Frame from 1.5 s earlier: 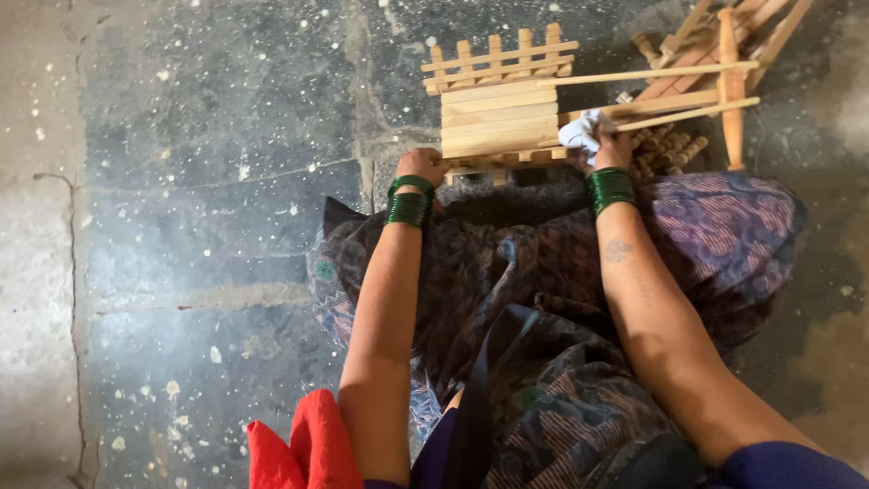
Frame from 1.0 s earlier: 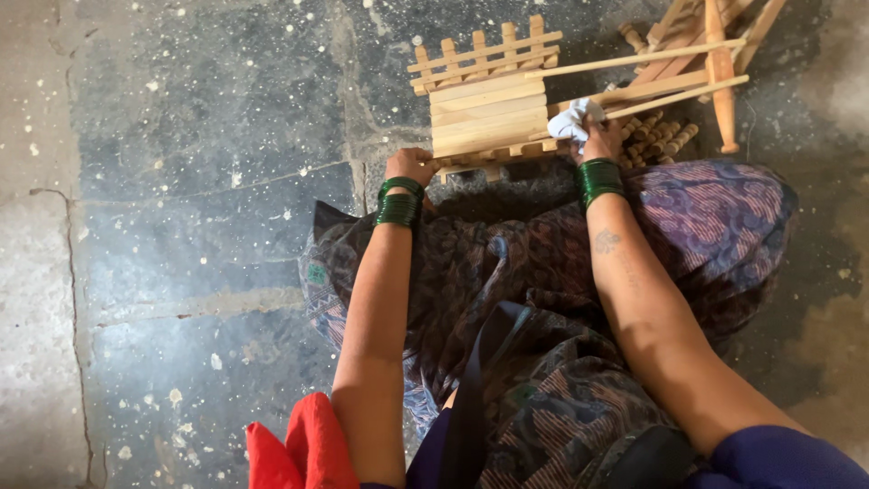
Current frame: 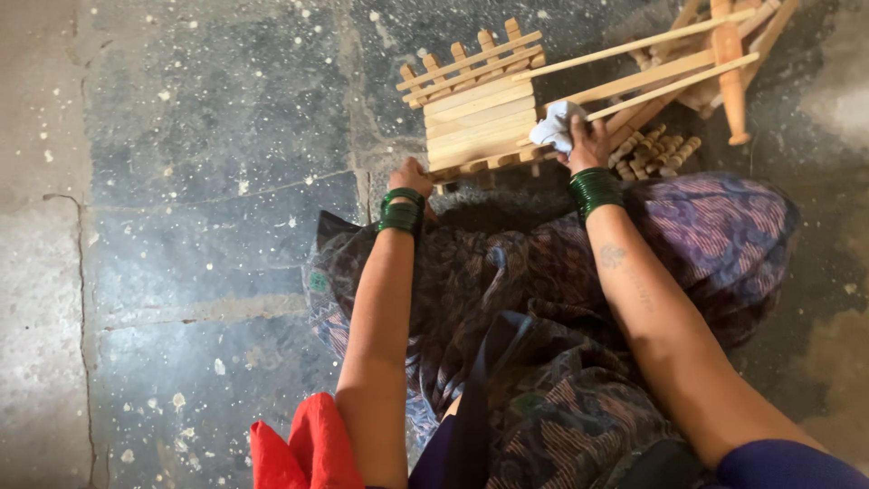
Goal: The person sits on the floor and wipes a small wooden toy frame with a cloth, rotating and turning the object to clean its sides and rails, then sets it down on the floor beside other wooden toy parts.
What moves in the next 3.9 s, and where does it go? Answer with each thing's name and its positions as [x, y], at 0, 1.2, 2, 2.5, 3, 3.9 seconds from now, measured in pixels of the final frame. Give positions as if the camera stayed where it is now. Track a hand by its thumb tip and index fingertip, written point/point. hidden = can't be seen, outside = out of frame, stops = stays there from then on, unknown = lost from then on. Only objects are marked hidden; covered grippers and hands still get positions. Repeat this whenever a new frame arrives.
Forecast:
wooden toy cart frame: [489, 120] [469, 75] [464, 51] [442, 52] [463, 95] [524, 133]
white cloth: [555, 126] [520, 37] [478, 173] [487, 153] [496, 131] [533, 56]
left hand: [433, 170]/[422, 166] [456, 120]/[385, 71] [472, 124]/[420, 102] [461, 129]/[409, 93] [433, 121]/[414, 123] [471, 134]/[451, 119]
right hand: [572, 107]/[575, 104] [537, 9]/[516, 17] [489, 163]/[478, 138] [468, 151]/[460, 124] [517, 137]/[487, 129] [540, 75]/[524, 58]

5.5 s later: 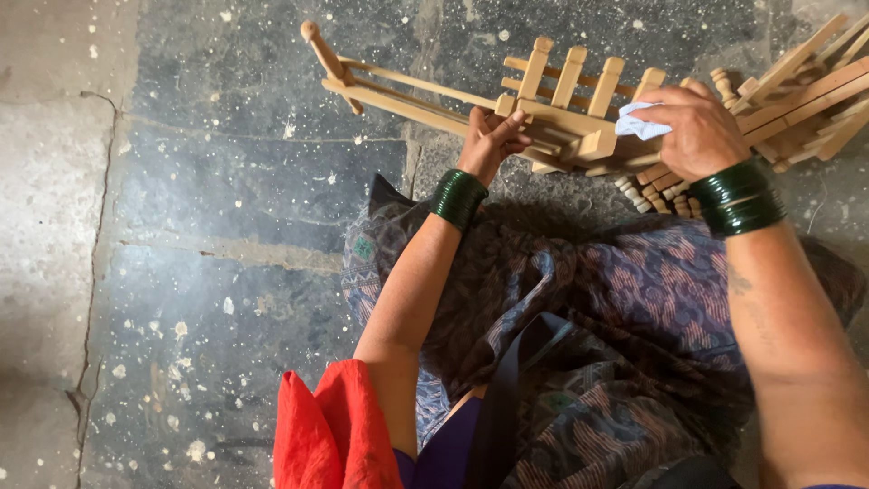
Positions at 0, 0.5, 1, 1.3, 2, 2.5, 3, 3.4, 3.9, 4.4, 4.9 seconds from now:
wooden toy cart frame: [570, 132] [553, 129] [556, 131] [558, 133] [547, 127] [549, 122] stops
white cloth: [638, 121] [579, 146] [578, 137] [638, 106] [651, 123] [628, 140] [585, 149] [554, 171] [595, 151] [583, 141] [567, 172]
left hand: [516, 114]/[501, 107] [508, 106]/[493, 110] [517, 114]/[491, 111] [510, 111]/[488, 111] [493, 106]/[472, 108] [497, 100]/[474, 107] [499, 99]/[477, 106] [495, 96]/[476, 105] [500, 100]/[482, 106] [497, 93]/[478, 103] [500, 90]/[475, 100]
right hand: [670, 128]/[635, 121] [578, 161]/[569, 134] [579, 141]/[581, 135] [640, 99]/[630, 94] [634, 122]/[639, 121] [629, 145]/[651, 130] [580, 143]/[588, 136] [565, 161]/[564, 142] [600, 161]/[590, 144] [577, 149]/[570, 130] [563, 167]/[564, 151]

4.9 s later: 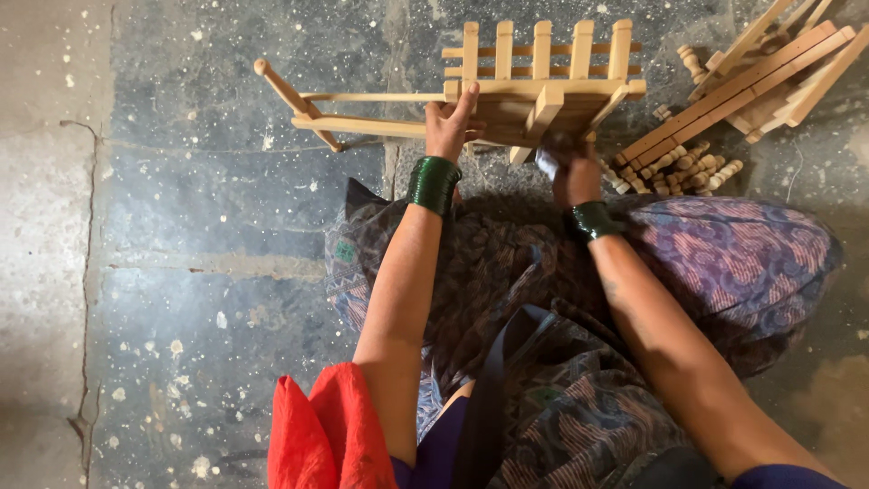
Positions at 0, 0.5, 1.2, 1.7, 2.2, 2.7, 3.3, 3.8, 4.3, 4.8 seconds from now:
wooden toy cart frame: [523, 107] [523, 106] [522, 106] [522, 107] [527, 103] [543, 102] [543, 100] [539, 102] [539, 105] [545, 108]
white cloth: [549, 160] [576, 128] [546, 158] [582, 106] [560, 130] [512, 104] [523, 105] [518, 118] [510, 115] [453, 108]
left hand: [474, 85]/[451, 97] [473, 82]/[455, 94] [472, 85]/[447, 98] [471, 89]/[451, 103] [477, 82]/[455, 95] [485, 79]/[462, 95] [485, 86]/[463, 102] [485, 85]/[461, 101] [485, 85]/[466, 94] [493, 102]/[490, 90]
right hand: [545, 156]/[543, 140] [572, 146]/[568, 116] [546, 161]/[555, 127] [568, 135]/[593, 92] [550, 142]/[552, 129] [506, 143]/[497, 113] [498, 133]/[495, 118] [505, 133]/[495, 117] [535, 113]/[514, 109] [460, 104]/[444, 106]

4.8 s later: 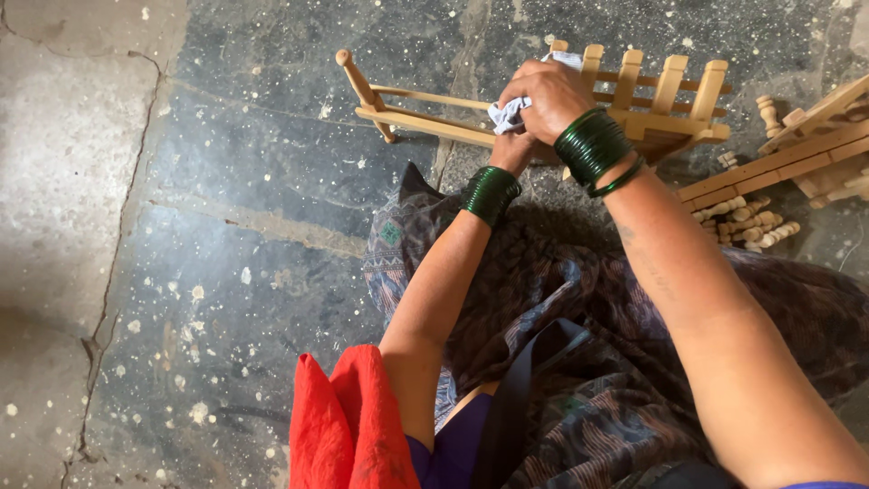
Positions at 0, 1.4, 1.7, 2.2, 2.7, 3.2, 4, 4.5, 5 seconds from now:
wooden toy cart frame: [604, 130] [595, 135] [613, 138] [600, 136] [600, 141] [587, 124] [596, 126] stops
white cloth: [513, 113] [564, 82] [611, 80] [618, 94] [632, 137] [616, 123] [641, 115] [627, 150] [645, 154]
left hand: [553, 114]/[552, 101] [555, 112]/[527, 111] [572, 114]/[541, 112] [556, 111]/[480, 80] [557, 115]/[527, 79] [552, 119]/[516, 87] [550, 139]/[534, 114] stops
right hand: [521, 110]/[505, 109] [568, 71]/[552, 59] [633, 73]/[606, 66] [644, 88]/[616, 93] [657, 124]/[636, 125] [623, 130]/[613, 126] [637, 124]/[635, 103] [634, 154]/[635, 147] [671, 158]/[678, 133]

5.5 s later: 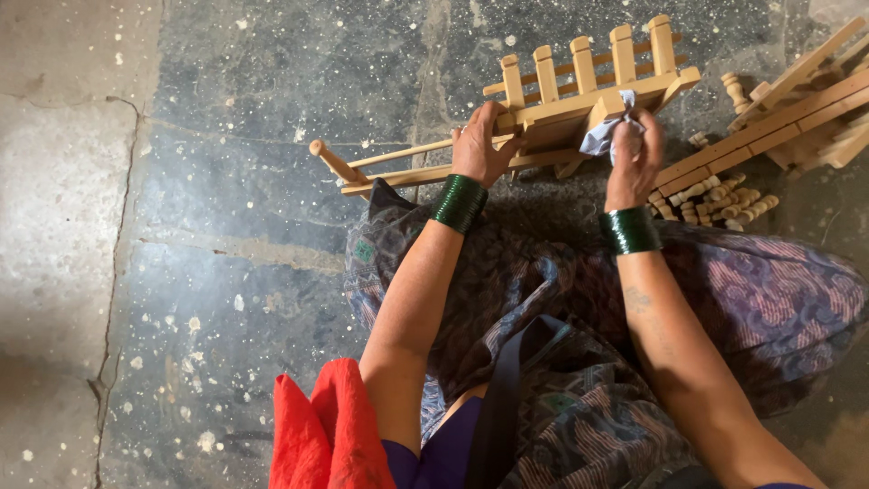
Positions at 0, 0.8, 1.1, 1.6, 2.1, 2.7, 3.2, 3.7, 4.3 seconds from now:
wooden toy cart frame: [570, 122] [569, 123] [568, 125] [563, 124] [561, 124] [571, 123] [578, 122] [589, 115] [607, 101]
white cloth: [608, 130] [624, 154] [682, 115] [595, 172] [582, 172] [537, 193] [522, 191] [557, 158] [586, 129]
left hand: [521, 142]/[503, 115] [518, 142]/[500, 114] [518, 142]/[500, 114] [512, 142]/[494, 115] [517, 139]/[494, 115] [499, 152]/[498, 114] [506, 152]/[507, 112] [530, 133]/[512, 108] [560, 120]/[534, 96]
right hand: [616, 129]/[630, 113] [624, 152]/[626, 132] [685, 124]/[695, 91] [602, 157]/[603, 153] [593, 155]/[591, 144] [548, 210]/[542, 192] [552, 176]/[541, 163] [588, 155]/[567, 146] [621, 132]/[616, 133]

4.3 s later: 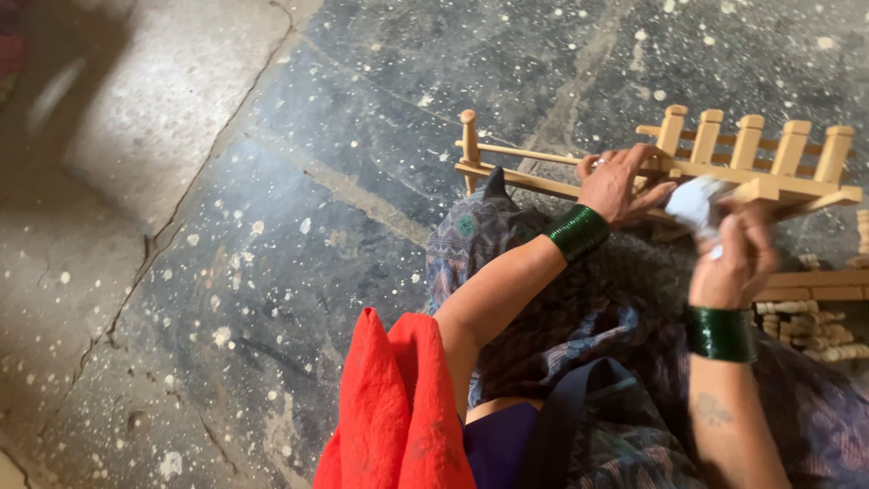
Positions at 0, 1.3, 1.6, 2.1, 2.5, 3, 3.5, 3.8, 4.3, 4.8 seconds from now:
wooden toy cart frame: [726, 187] [697, 191] [693, 199] [688, 216] [682, 201] [663, 201] stops
white cloth: [698, 205] [656, 143] [672, 153] [755, 159] [841, 216] [792, 214] [857, 217] [812, 194] [798, 188] [713, 190]
left hand: [671, 187]/[653, 155] [659, 186]/[634, 162] [651, 193]/[628, 170] [637, 203]/[625, 173] [636, 183]/[632, 123] [615, 181]/[614, 126] [615, 182]/[623, 127] stops
right hand: [732, 221]/[728, 221] [659, 163]/[647, 159] [678, 173]/[674, 148] [785, 172]/[775, 159] [831, 225]/[855, 218] [787, 227]/[791, 214] [844, 226]/[862, 213] [827, 207]/[825, 200] [808, 195]/[813, 190] [741, 197]/[728, 193]

